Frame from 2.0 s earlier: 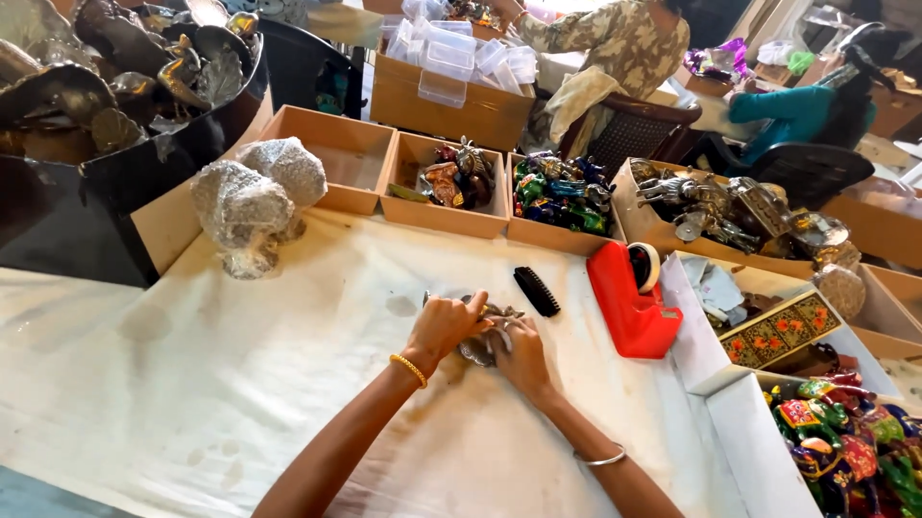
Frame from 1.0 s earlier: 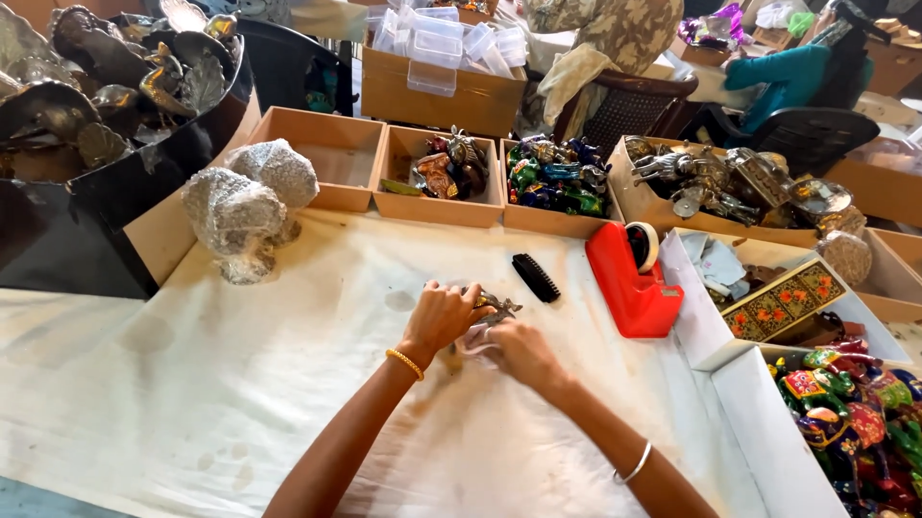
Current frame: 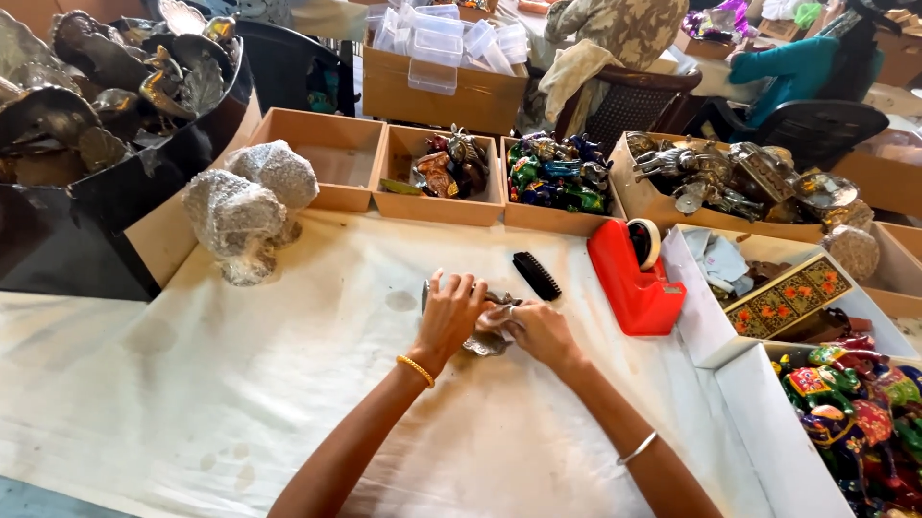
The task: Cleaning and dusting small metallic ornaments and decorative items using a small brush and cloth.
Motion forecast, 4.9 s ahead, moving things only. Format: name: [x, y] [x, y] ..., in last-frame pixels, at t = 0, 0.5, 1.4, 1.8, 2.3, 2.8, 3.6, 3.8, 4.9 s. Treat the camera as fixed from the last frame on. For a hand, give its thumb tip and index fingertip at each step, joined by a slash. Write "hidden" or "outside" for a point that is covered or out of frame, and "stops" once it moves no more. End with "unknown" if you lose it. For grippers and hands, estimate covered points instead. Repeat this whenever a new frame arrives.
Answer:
left hand: [492, 304]/[479, 286] [480, 308]/[484, 289] [466, 321]/[463, 264] [461, 323]/[456, 267] [466, 322]/[455, 268] stops
right hand: [505, 331]/[500, 322] [503, 318]/[491, 295] [504, 326]/[485, 297] [498, 337]/[482, 316] [513, 343]/[492, 322] [513, 344]/[513, 336] [499, 329]/[486, 311] [519, 343]/[509, 334] [502, 334]/[480, 314]

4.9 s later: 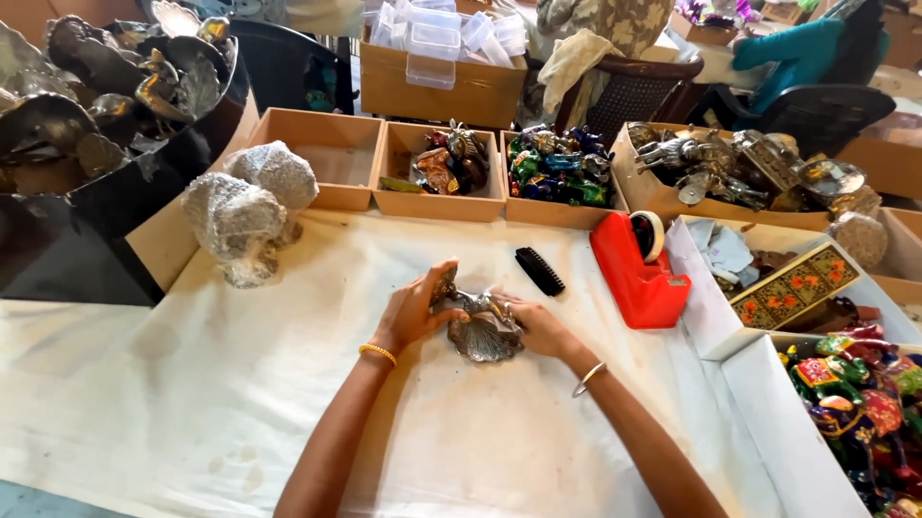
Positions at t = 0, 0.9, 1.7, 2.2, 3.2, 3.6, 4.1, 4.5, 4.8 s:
silver metal peacock ornament: [480, 319] [483, 304] [482, 300] [475, 301] [463, 306] [467, 311] stops
small pale pink cloth: hidden [469, 331] [463, 345] [486, 269] [455, 269] [460, 285] stops
left hand: [465, 312]/[452, 257] [473, 310]/[446, 269] [467, 290]/[439, 260] [453, 279]/[439, 262] [448, 275]/[437, 256] stops
right hand: [502, 327]/[480, 308] [464, 369]/[473, 319] [485, 351]/[491, 351] [496, 294]/[494, 260] [469, 276]/[467, 252] [458, 257]/[469, 269] [459, 300]/[461, 270] [458, 272]/[471, 269] [465, 289]/[465, 283]

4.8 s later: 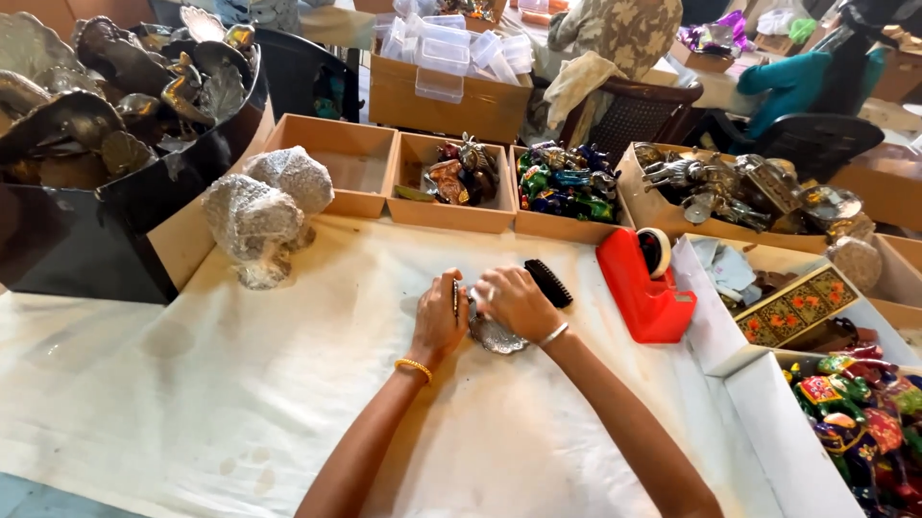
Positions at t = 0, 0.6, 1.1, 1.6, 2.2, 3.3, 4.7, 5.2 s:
silver metal peacock ornament: [490, 325] [492, 326] [492, 321] [491, 326] [471, 315] [518, 318] [501, 311] [508, 312]
small pale pink cloth: [480, 296] [480, 301] [493, 292] [487, 305] [473, 301] [527, 297] [513, 297] [510, 278]
left hand: [462, 291]/[459, 276] [463, 291]/[457, 274] [486, 323]/[465, 269] [473, 344]/[469, 276] [475, 340]/[464, 276] [510, 346]/[519, 273] [501, 331]/[479, 273] [499, 335]/[483, 270]
right hand: [483, 302]/[482, 296] [470, 298]/[484, 284] [486, 279]/[492, 282] [480, 316]/[488, 289] [476, 309]/[473, 287] [522, 298]/[523, 298] [509, 307]/[504, 280] [515, 274]/[514, 272]

